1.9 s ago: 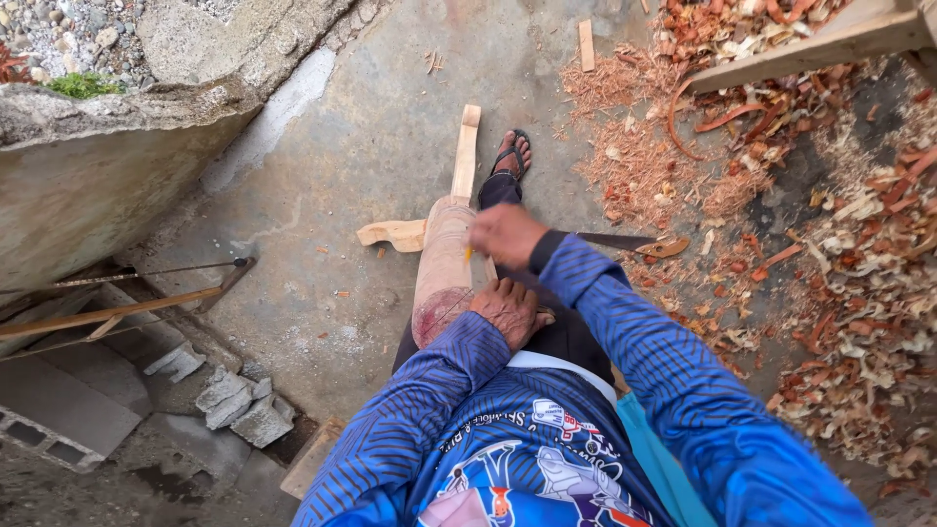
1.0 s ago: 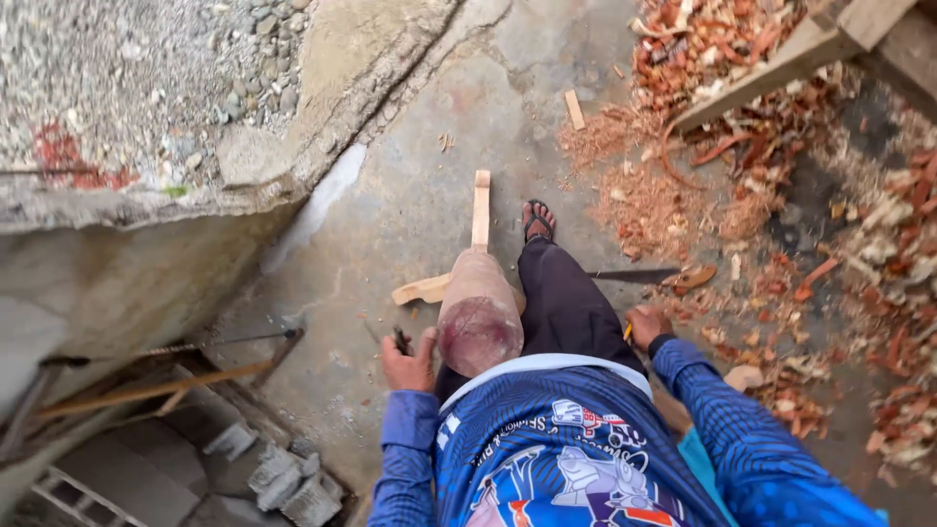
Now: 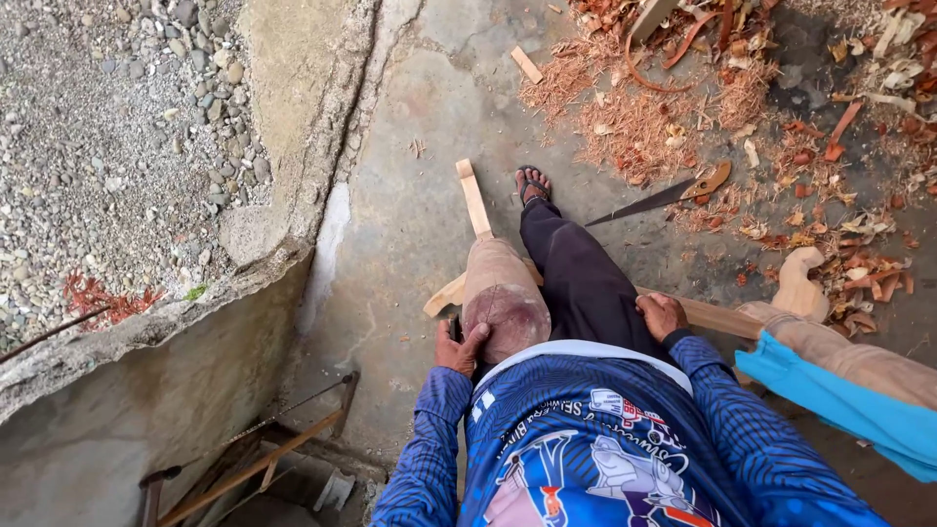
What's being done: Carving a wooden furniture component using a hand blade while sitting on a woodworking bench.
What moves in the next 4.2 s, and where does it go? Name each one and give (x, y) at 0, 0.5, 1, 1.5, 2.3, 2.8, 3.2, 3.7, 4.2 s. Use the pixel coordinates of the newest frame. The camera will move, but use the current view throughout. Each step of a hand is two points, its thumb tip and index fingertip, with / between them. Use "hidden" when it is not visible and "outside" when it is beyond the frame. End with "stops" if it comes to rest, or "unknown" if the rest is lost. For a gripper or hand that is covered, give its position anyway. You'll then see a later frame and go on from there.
try square with dark handle and metal blade: (455, 328) (458, 320) (457, 320) (458, 322) (460, 323) (503, 315) (512, 367) (497, 370) (476, 308)
left hand: (486, 326)/(466, 315) (486, 323)/(468, 304) (487, 321)/(469, 308) (490, 322)/(469, 309) (496, 321)/(474, 320) (544, 308)/(514, 307) (525, 351)/(524, 358) (509, 357)/(507, 363) (494, 303)/(485, 299)
right hand: (639, 298)/(638, 306) (624, 302)/(622, 313) (622, 302)/(621, 315) (634, 306)/(631, 316) (612, 247)/(620, 257) (557, 227)/(549, 210) (556, 213)/(549, 193) (544, 220)/(547, 204) (539, 228)/(552, 216)

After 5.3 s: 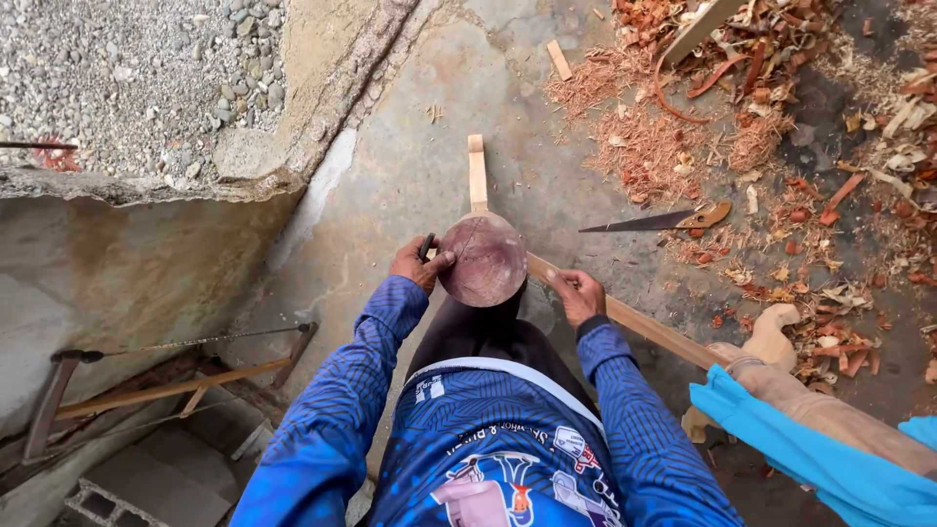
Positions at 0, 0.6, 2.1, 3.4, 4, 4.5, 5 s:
try square with dark handle and metal blade: (426, 247) (407, 249) (458, 272) (457, 271) (455, 268) (482, 265) (520, 212)
left hand: (449, 257)/(437, 246) (426, 258)/(414, 250) (477, 291)/(450, 281) (473, 296)/(450, 273) (473, 296)/(456, 271) (495, 279)/(479, 261) (557, 277)/(550, 259)
right hand: (548, 275)/(558, 274) (512, 399)/(520, 405) (492, 295)/(530, 289) (491, 295)/(530, 294) (495, 293)/(534, 294) (500, 291)/(532, 291) (564, 263)/(558, 272)

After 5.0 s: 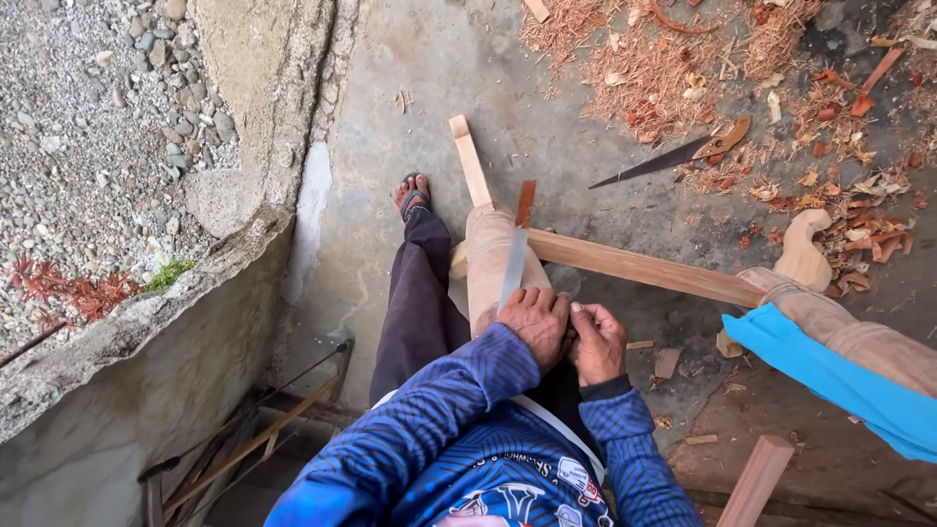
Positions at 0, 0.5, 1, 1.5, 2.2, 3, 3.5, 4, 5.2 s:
try square with dark handle and metal blade: (515, 258) (498, 256) (497, 239) (498, 233) (494, 231) (499, 235) (494, 228) (498, 240) (525, 237)
left hand: (569, 339)/(559, 316) (565, 343)/(556, 319) (554, 289)/(560, 247) (553, 271)/(548, 249) (549, 269)/(544, 247) (521, 227)/(545, 258) (521, 241)/(545, 252) (527, 241)/(555, 264) (482, 316)/(466, 301)
right hand: (575, 305)/(571, 314) (559, 257)/(573, 262) (570, 248)/(574, 254) (567, 247)/(574, 260) (566, 249)/(566, 254) (566, 239)/(565, 245) (561, 234)/(559, 238) (563, 241)/(558, 243) (565, 246)/(557, 237)

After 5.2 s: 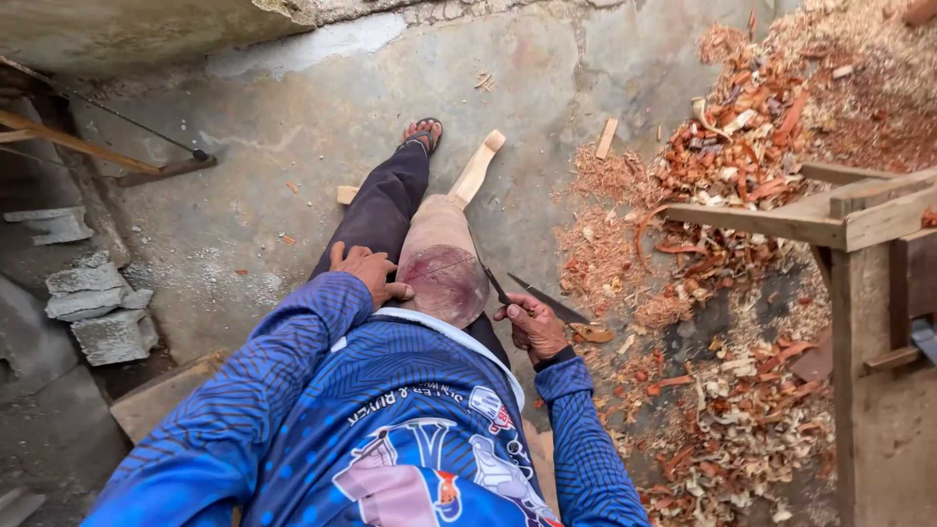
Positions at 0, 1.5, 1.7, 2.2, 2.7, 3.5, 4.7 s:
try square with dark handle and metal blade: (490, 278) (489, 274) (489, 274) (491, 274) (491, 275) (490, 284) (497, 257)
left hand: (411, 293)/(398, 272) (414, 290)/(393, 278) (414, 290)/(392, 280) (414, 290)/(394, 278) (414, 291)/(393, 279) (452, 293)/(416, 288) (529, 307)/(524, 297)
right hand: (513, 309)/(504, 300) (515, 303)/(507, 294) (515, 301)/(507, 292) (517, 299)/(508, 294) (518, 298)/(509, 292) (519, 309)/(510, 304) (532, 314)/(529, 311)

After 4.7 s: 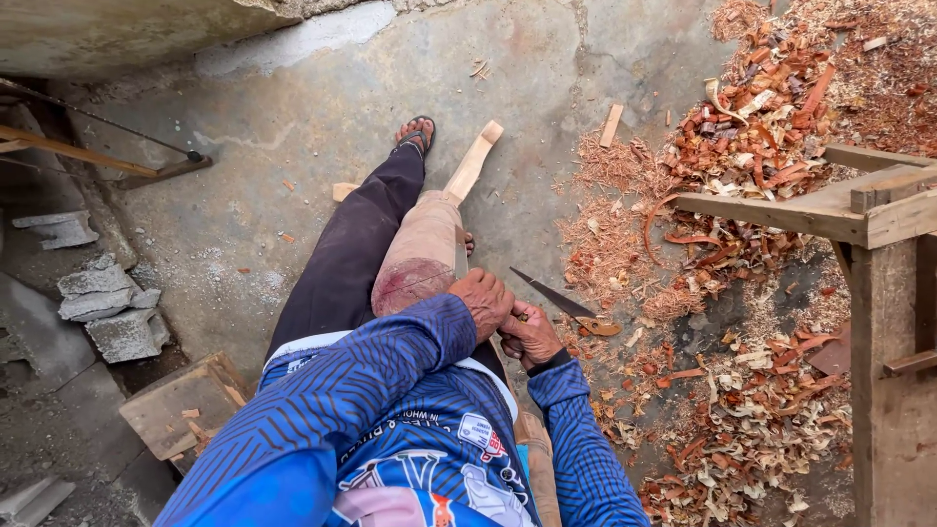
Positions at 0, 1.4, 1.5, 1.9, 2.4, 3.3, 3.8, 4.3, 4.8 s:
left hand: (498, 310)/(493, 299) (485, 279)/(489, 307) (483, 281)/(490, 307) (481, 279)/(490, 307) (481, 280)/(488, 300) (487, 284)/(492, 308) stops
right hand: (500, 318)/(498, 313) (505, 312)/(497, 307) (505, 313)/(497, 306) (506, 310)/(494, 304) (540, 288)/(524, 276) (491, 230)/(478, 237) (472, 232)/(468, 241) stops

